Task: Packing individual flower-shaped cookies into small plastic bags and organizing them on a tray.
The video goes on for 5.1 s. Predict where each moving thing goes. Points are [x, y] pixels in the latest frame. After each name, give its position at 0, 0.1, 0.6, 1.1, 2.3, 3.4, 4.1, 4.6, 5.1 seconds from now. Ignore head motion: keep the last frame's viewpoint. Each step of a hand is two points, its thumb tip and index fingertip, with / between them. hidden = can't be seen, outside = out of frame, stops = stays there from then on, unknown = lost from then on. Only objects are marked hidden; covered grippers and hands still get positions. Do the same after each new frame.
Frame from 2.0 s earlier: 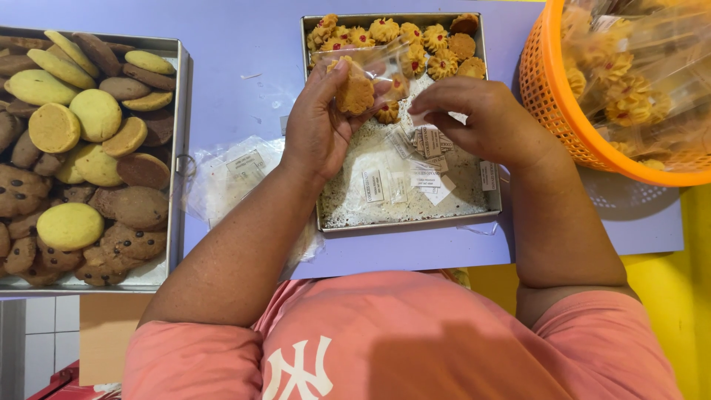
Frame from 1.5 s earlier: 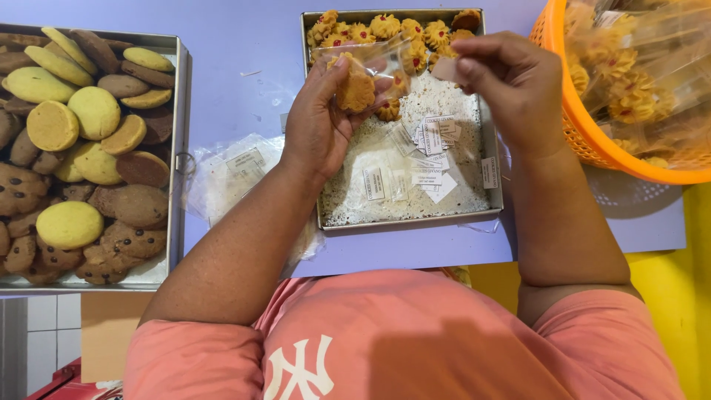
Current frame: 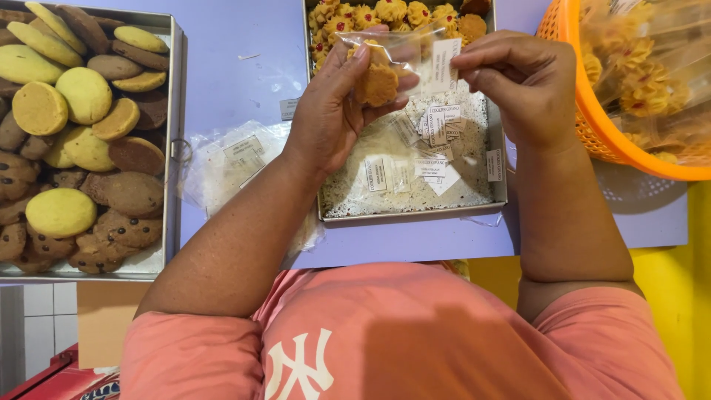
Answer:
clear plastic bag of flower cookies: [383, 72] [383, 72] [391, 75] [396, 76] [400, 80] [401, 79] [404, 79] [395, 73] [401, 108]
small white paper label: [444, 63] [437, 69] [426, 60] [434, 56] [417, 79] [411, 82] [398, 85] [382, 75] [401, 97]
left hand: [365, 52]/[380, 34] [367, 53]/[381, 38] [379, 62]/[396, 41] [387, 68]/[400, 46] [390, 69]/[408, 52] [395, 75]/[405, 45] [402, 82]/[406, 49] [387, 70]/[393, 41] [409, 97]/[427, 93]
right hand: [461, 71]/[460, 61] [453, 77]/[450, 64] [451, 75]/[443, 56] [448, 66]/[451, 52] [429, 87]/[445, 62] [426, 90]/[433, 77] [424, 110]/[449, 8] [472, 65]/[488, 1] [402, 116]/[397, 103]

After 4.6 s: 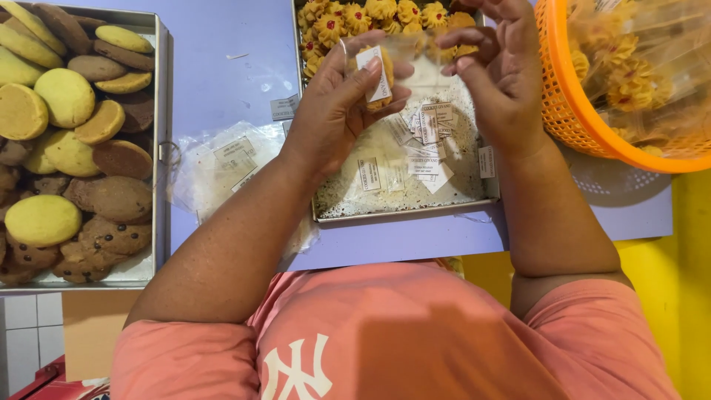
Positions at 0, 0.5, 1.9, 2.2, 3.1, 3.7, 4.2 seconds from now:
clear plastic bag of flower cookies: [387, 71] [394, 106] [679, 39] [629, 88] hidden hidden hidden
small white paper label: [373, 73] [394, 95] hidden hidden hidden hidden hidden
small clear plastic bag with label: [369, 172] [369, 172] [369, 172] [369, 172] [369, 172] [378, 166] [412, 86]
left hand: [378, 68]/[384, 39] [402, 95]/[419, 91] [376, 62]/[406, 69] [378, 64]/[402, 65] [367, 58]/[374, 47] [376, 66]/[383, 55] [397, 85]/[395, 42]
right hand: [463, 62]/outside [395, 114]/[390, 101] [642, 53]/[647, 45] [601, 111]/[627, 69] [395, 161]/[382, 105] [392, 156]/[395, 144] [419, 66]/[423, 62]

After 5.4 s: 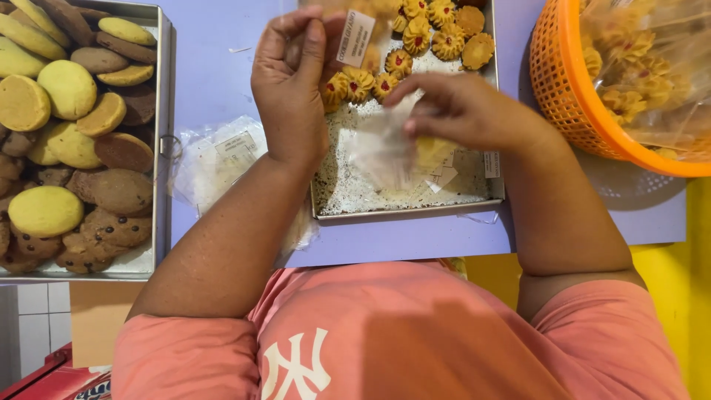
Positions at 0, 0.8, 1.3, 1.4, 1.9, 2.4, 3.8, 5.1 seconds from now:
small clear plastic bag with label: [350, 39] [406, 84] [412, 96] [415, 93] [402, 71] [393, 62] [404, 65] [399, 86]
left hand: [320, 32]/[317, 22] [404, 85]/[365, 94] [422, 114]/[386, 112] [422, 110]/[389, 105] [394, 72]/[394, 31] [384, 64]/[383, 41] [388, 71]/[385, 63] [391, 74]/[416, 62]
right hand: [405, 130]/[390, 110] [444, 59]/[443, 29] [412, 88]/[418, 88] [421, 79]/[423, 81] [444, 85]/[436, 82] [429, 65]/[427, 46] [448, 49]/[457, 30] [411, 116]/[383, 80]

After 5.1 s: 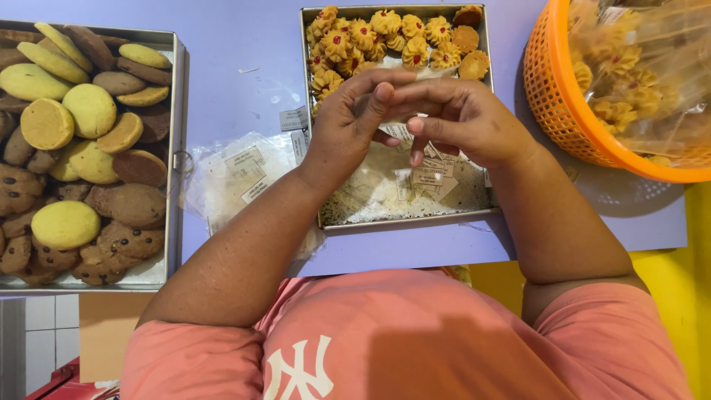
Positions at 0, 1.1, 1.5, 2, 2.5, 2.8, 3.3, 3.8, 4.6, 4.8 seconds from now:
small clear plastic bag with label: [398, 102] [397, 114] [395, 117] [391, 106] [397, 104] [397, 103] [391, 76] [390, 70] [386, 69] [367, 63]
left hand: [390, 92]/[413, 80] [397, 103]/[418, 101] [399, 105]/[414, 90] [394, 90]/[396, 68] [400, 93]/[404, 90] [393, 86]/[395, 90] [363, 62]/[375, 72] [356, 59]/[368, 67] [354, 60]/[366, 67] [333, 52]/[353, 58]
right hand: [410, 129]/[383, 96] [407, 166]/[372, 122] [406, 173]/[370, 132] [393, 164]/[369, 99] [393, 164]/[371, 113] [399, 152]/[377, 98] [414, 118]/[401, 81] [476, 31]/[471, 21] [449, 51]/[464, 33] [481, 25]/[475, 25]

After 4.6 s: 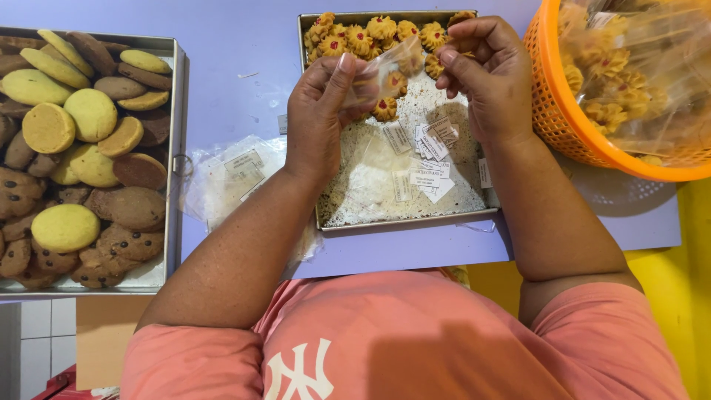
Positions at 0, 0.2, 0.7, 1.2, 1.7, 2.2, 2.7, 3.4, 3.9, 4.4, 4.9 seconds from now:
small clear plastic bag with label: [381, 72] [362, 67] [364, 72] [365, 72] [364, 70] [364, 71] [376, 83] [390, 93] [389, 102] [391, 99] [392, 95]
flower-shaped cookie: [410, 59] [410, 59] [411, 63] [422, 72] [442, 55] [440, 36] [447, 67] [401, 96] [391, 103] [380, 109] [392, 101]
left hand: [349, 64]/[361, 71] [329, 56]/[348, 62] [331, 57]/[351, 64] [331, 56]/[350, 62] [330, 56]/[350, 61] [330, 56]/[351, 61] [348, 64]/[365, 73] [377, 79]/[387, 89] [374, 81]/[397, 83] [370, 77]/[392, 86] [369, 83]/[392, 75]
right hand: [442, 55]/[456, 37] [472, 30]/[466, 29] [418, 83]/[406, 56] [430, 91]/[418, 63] [436, 65]/[432, 31] [460, 46]/[455, 27] [462, 77]/[470, 49] [409, 96]/[427, 63] [405, 100]/[415, 59] [416, 87]/[412, 56] [410, 87]/[422, 47]

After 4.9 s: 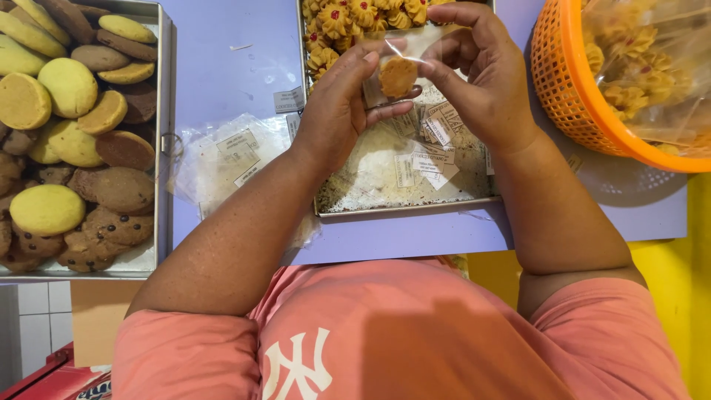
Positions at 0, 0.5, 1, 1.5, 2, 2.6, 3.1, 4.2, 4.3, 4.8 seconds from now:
small clear plastic bag with label: [398, 71] [395, 73] [397, 74] [400, 63] [400, 63] [397, 70] [399, 72] [385, 84] [382, 83] [375, 70]
flower-shaped cookie: [398, 77] [408, 75] [414, 69] [413, 65] [408, 68] [398, 79] [392, 83] [367, 95] [365, 94] [361, 84]
left hand: [373, 56]/[398, 48] [372, 52]/[407, 49] [379, 81]/[405, 50] [388, 79]/[399, 47] [388, 75]/[401, 45] [375, 57]/[403, 53] [373, 53]/[407, 50] [379, 52]/[400, 57] [374, 53]/[390, 54] [361, 41]/[377, 55]
right hand: [417, 62]/[432, 16] [417, 71]/[439, 16] [430, 58]/[451, 12] [431, 57]/[455, 12] [425, 59]/[446, 17] [414, 72]/[434, 21] [441, 51]/[438, 14] [408, 103]/[400, 33] [405, 102]/[410, 25] [489, 25]/[471, 11]

